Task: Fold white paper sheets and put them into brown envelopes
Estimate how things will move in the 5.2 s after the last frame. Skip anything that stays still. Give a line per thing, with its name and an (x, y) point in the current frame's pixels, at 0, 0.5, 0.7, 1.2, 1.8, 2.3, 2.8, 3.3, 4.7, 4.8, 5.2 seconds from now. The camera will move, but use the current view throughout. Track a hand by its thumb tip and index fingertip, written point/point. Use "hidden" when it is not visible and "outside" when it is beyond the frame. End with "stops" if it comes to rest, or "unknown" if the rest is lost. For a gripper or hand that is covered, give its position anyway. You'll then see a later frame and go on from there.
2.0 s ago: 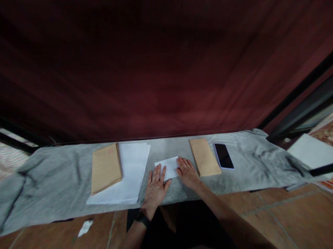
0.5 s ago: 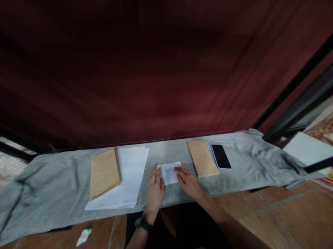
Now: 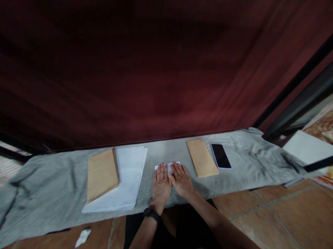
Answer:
left hand: (167, 178)/(166, 167) (161, 178)/(156, 168) (159, 179)/(155, 168) (172, 179)/(169, 168) (165, 182)/(165, 169) (169, 181)/(165, 169) (170, 180)/(167, 169) (181, 176)/(182, 167) (169, 189)/(162, 176) (169, 189)/(161, 176) (141, 180)/(140, 173)
right hand: (171, 176)/(172, 166) (177, 174)/(178, 163) (177, 174)/(178, 163) (178, 174)/(179, 163) (169, 181)/(169, 170) (175, 179)/(178, 167) (182, 180)/(179, 171) (186, 180)/(179, 176) (177, 166)/(174, 163) (178, 164)/(174, 164) (182, 165)/(176, 165)

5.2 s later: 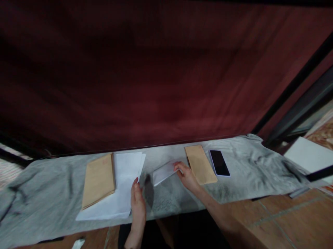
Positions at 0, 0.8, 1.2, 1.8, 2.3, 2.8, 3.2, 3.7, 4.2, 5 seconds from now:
folded white paper: (166, 172) (169, 181) (169, 183) (170, 183) (169, 183) (169, 183) (169, 183) (166, 175) stops
left hand: (137, 187)/(137, 179) (169, 187)/(168, 175) (166, 190)/(161, 178) (170, 191)/(161, 178) (164, 190)/(160, 179) (159, 178)/(160, 175) (159, 180)/(158, 180) (154, 182)/(156, 184) (158, 184)/(158, 189) (161, 181)/(161, 190)
right hand: (179, 171)/(174, 171) (172, 182)/(170, 174) (176, 182)/(179, 171) (178, 185)/(180, 173) (176, 189)/(178, 175) (176, 188)/(178, 175) (173, 198)/(171, 181) (179, 172)/(174, 170) (169, 183)/(166, 174) (169, 187)/(168, 175)

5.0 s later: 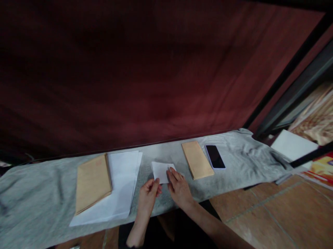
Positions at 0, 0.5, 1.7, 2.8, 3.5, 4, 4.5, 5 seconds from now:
folded white paper: (163, 173) (167, 174) (165, 178) stops
left hand: (161, 178)/(160, 187) (159, 184)/(151, 175) (161, 188)/(159, 176) (167, 195)/(163, 179) (165, 195)/(164, 180) (156, 193)/(163, 182) (154, 176)/(154, 175) (154, 181)/(152, 172)
right hand: (169, 183)/(167, 172) (175, 176)/(173, 173) (162, 182)/(160, 173) (175, 184)/(178, 171) (174, 195)/(177, 178) (176, 192)/(178, 178) (181, 171)/(179, 173) (177, 178)/(176, 166)

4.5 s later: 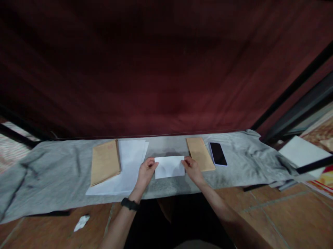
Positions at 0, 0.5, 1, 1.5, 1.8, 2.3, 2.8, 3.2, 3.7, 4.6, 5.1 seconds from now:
left hand: (158, 163)/(158, 163) (157, 168)/(157, 160) (159, 169)/(160, 163) (168, 172)/(165, 162) (167, 172)/(166, 162) (164, 174)/(161, 163) (166, 176)/(161, 164) (167, 176)/(162, 165) (166, 176)/(161, 164) (168, 191)/(166, 173) (164, 188)/(162, 174)
right hand: (183, 161)/(182, 164) (179, 168)/(179, 157) (170, 176)/(169, 166) (174, 175)/(175, 165) (173, 170)/(172, 162) (173, 171)/(174, 161) (174, 172)/(176, 161) (178, 172)/(178, 162) (171, 181)/(170, 170) (175, 182)/(176, 169) (177, 183)/(179, 169)

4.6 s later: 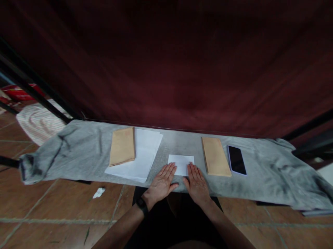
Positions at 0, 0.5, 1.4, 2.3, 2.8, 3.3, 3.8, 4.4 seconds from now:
left hand: (177, 186)/(177, 168) (173, 183)/(173, 168) (167, 172)/(174, 167) (174, 165)/(172, 165) (169, 162)/(171, 160) (170, 165)/(172, 159) (179, 175)/(182, 163) (180, 175)/(182, 162)
right hand: (185, 179)/(188, 166) (187, 181)/(191, 167) (187, 178)/(190, 167) (199, 160)/(196, 161) (185, 168)/(183, 158) (181, 170)/(181, 159) (182, 170)/(182, 160) (186, 171)/(189, 160)

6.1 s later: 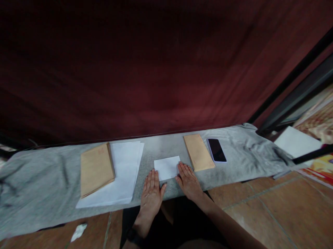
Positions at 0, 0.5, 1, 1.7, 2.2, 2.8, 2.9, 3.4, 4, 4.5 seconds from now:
left hand: (164, 185)/(157, 171) (166, 189)/(167, 175) (167, 191)/(161, 177) (167, 176)/(164, 165) (165, 174)/(162, 162) (163, 172)/(159, 162) (163, 172)/(158, 162) (166, 172)/(159, 161) (161, 174)/(162, 162) (159, 175)/(154, 164)
right hand: (178, 177)/(178, 165) (170, 188)/(169, 175) (179, 186)/(178, 173) (172, 174)/(172, 165) (173, 171)/(172, 161) (174, 168)/(175, 158) (175, 168)/(176, 158) (174, 168)/(176, 157) (166, 179)/(164, 170) (176, 176)/(178, 164)

